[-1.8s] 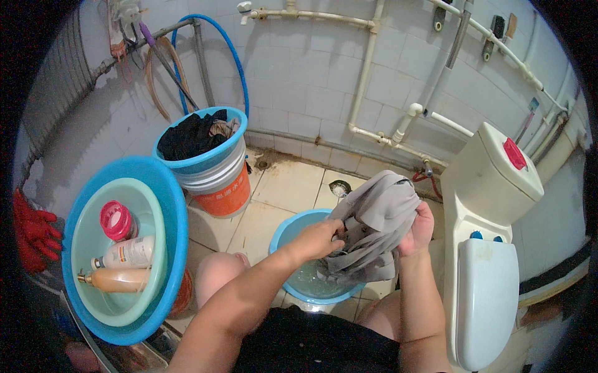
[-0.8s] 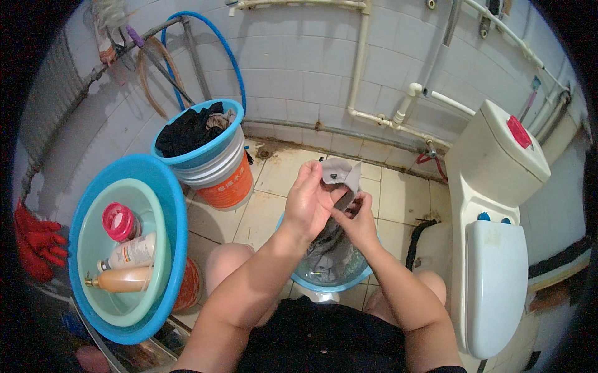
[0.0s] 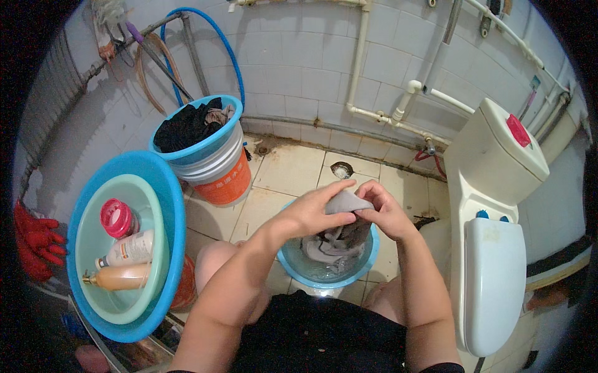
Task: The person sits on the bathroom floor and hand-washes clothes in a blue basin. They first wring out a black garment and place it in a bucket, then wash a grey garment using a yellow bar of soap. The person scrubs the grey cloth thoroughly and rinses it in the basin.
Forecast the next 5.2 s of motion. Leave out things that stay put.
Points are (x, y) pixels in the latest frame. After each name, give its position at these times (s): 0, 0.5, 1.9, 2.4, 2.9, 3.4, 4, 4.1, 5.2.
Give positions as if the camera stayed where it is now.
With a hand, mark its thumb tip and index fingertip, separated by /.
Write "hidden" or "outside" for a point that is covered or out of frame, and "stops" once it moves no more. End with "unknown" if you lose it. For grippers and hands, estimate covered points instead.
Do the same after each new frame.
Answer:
grey garment: (342, 230) (320, 218) (321, 256) (321, 244) (340, 213) (350, 219) (357, 219) (357, 220) (350, 233)
left hand: (349, 213)/(351, 186) (309, 165)/(308, 153) (310, 261)/(317, 250) (300, 231)/(299, 228) (304, 158)/(314, 163) (317, 170)/(317, 171) (314, 172)/(314, 172) (314, 169)/(317, 170) (361, 198)/(358, 183)
right hand: (359, 214)/(360, 197) (344, 239)/(347, 230) (336, 266)/(332, 252) (344, 236)/(344, 240) (402, 191)/(392, 193) (426, 192)/(410, 193) (436, 196)/(417, 196) (437, 196)/(418, 195) (385, 191)/(369, 197)

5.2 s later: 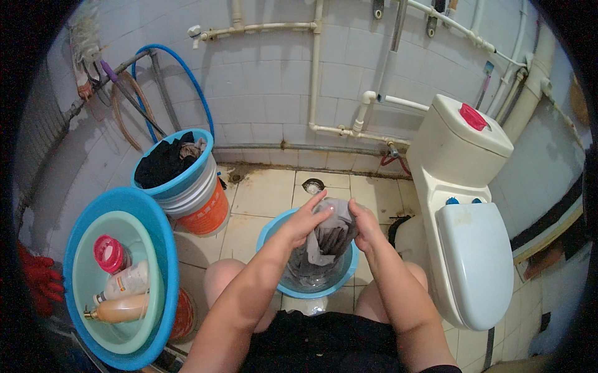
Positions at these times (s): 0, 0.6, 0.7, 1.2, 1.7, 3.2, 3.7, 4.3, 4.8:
grey garment: (327, 241) (315, 246) (314, 252) (310, 259) (311, 254) (305, 257) (312, 232) (326, 230) (322, 228)
left hand: (331, 207)/(327, 194) (312, 219)/(305, 216) (309, 230)/(305, 223) (305, 282)/(304, 273) (299, 208)/(299, 211) (303, 279)/(304, 276) (325, 210)/(328, 202) (300, 203)/(301, 200) (277, 192)/(285, 194)
right hand: (353, 198)/(340, 205) (357, 202)/(349, 200) (350, 203)/(342, 201) (346, 210)/(339, 209) (355, 206)/(348, 205) (363, 214)/(355, 212) (361, 213)/(362, 199) (376, 200)/(375, 195) (385, 198)/(383, 192)

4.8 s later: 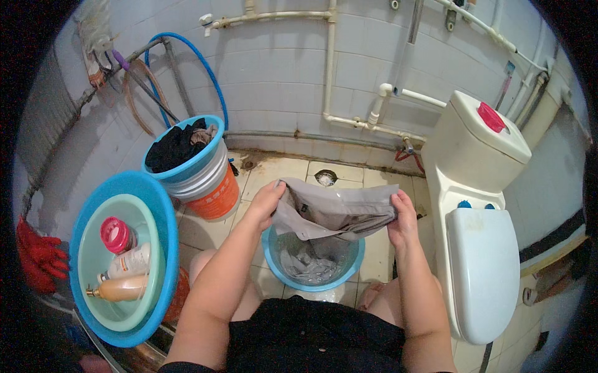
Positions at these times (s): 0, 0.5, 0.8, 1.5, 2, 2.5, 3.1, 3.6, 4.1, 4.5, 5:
grey garment: (327, 222) (319, 242) (325, 244) (326, 226) (344, 250) (358, 263) (375, 277) (447, 293) (554, 271) (552, 276) (506, 282)
left hand: (284, 182)/(292, 184) (316, 206)/(326, 210) (320, 201)/(329, 203) (337, 203)/(348, 206) (353, 225)/(373, 223) (378, 200)/(387, 209) (413, 222)/(414, 227) (506, 214)/(510, 210) (567, 256)/(561, 248) (566, 265)/(559, 263) (548, 214)/(542, 216)
right hand: (394, 195)/(393, 189) (365, 215)/(363, 207) (336, 236)/(336, 216) (335, 247)/(328, 234) (357, 231)/(364, 211) (376, 244)/(386, 215) (404, 258)/(404, 233) (527, 291)/(520, 271) (555, 321)/(554, 306) unknown

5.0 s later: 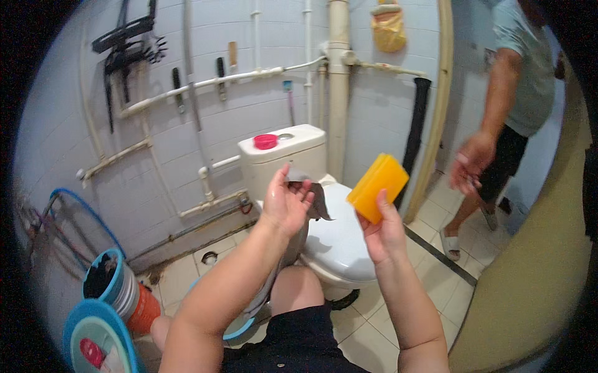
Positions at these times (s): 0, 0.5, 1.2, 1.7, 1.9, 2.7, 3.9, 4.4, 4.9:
grey garment: (304, 224) (181, 263) (233, 312) (231, 314) (204, 300) (184, 284) (215, 295) (200, 282) (206, 272)
yellow bar of soap: (377, 187) (212, 234) (222, 271) (214, 269) (207, 263) (194, 298) (198, 299) (199, 294) (185, 290)
left hand: (283, 167)/(296, 170) (155, 209)/(161, 212) (228, 312)/(223, 302) (215, 299)/(214, 301) (182, 271)/(190, 274) (164, 273)/(171, 266) (213, 285)/(218, 282) (196, 270)/(200, 264) (189, 276)/(206, 264)
right hand: (384, 191)/(373, 186) (219, 229)/(213, 230) (226, 267)/(228, 271) (220, 267)/(219, 270) (215, 258)/(209, 262) (220, 308)/(196, 292) (220, 314)/(205, 301) (225, 305)/(203, 303) (204, 305)/(188, 282)

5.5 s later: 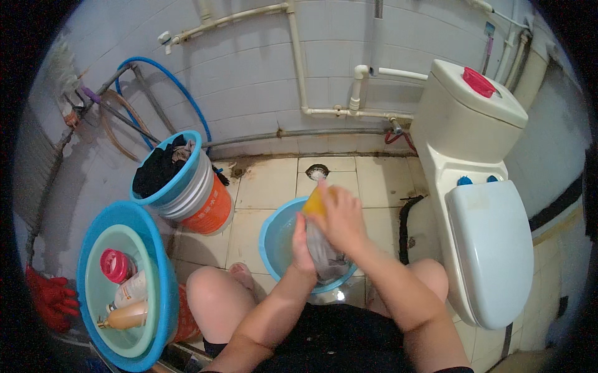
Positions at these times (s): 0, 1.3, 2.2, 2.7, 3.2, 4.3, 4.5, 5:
grey garment: (323, 252) (310, 208) (278, 221) (282, 218) (305, 236) (297, 234) (308, 224) (310, 210)
yellow bar of soap: (317, 202) (285, 236) (311, 266) (318, 256) (323, 253) (311, 221) (282, 271) (288, 242)
left hand: (289, 213)/(319, 202) (279, 226)/(294, 205) (246, 211)/(268, 191) (256, 209)/(268, 192) (295, 221)/(296, 211) (274, 209)/(309, 194) (282, 213)/(312, 202) (283, 212)/(316, 201)
right hand: (304, 228)/(314, 192) (287, 247)/(297, 207) (320, 240)/(295, 246) (328, 229)/(303, 236) (341, 216)/(304, 223) (306, 251)/(303, 213) (290, 275)/(274, 243) (293, 256)/(286, 223)

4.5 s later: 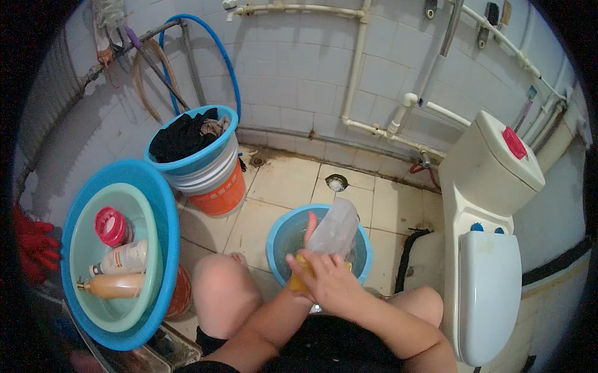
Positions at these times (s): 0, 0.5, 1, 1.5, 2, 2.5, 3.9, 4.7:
grey garment: (334, 233) (339, 220) (328, 261) (328, 264) (314, 242) (319, 245) (323, 261) (323, 257)
yellow bar of soap: (302, 275) (313, 247) (344, 208) (341, 214) (338, 257) (328, 265) (346, 214) (345, 213)
left hand: (310, 216)/(343, 213) (312, 215)/(346, 212) (307, 216)/(342, 209) (313, 217)/(346, 213) (302, 217)/(324, 210) (314, 223)/(320, 222) (316, 224)/(324, 230) (314, 228)/(331, 228)
right hand: (306, 280)/(302, 245) (314, 261)/(316, 228) (327, 230)/(336, 204) (329, 225)/(349, 197) (333, 239)/(325, 234) (323, 247)/(311, 246) (339, 212)/(351, 201) (329, 221)/(353, 200)

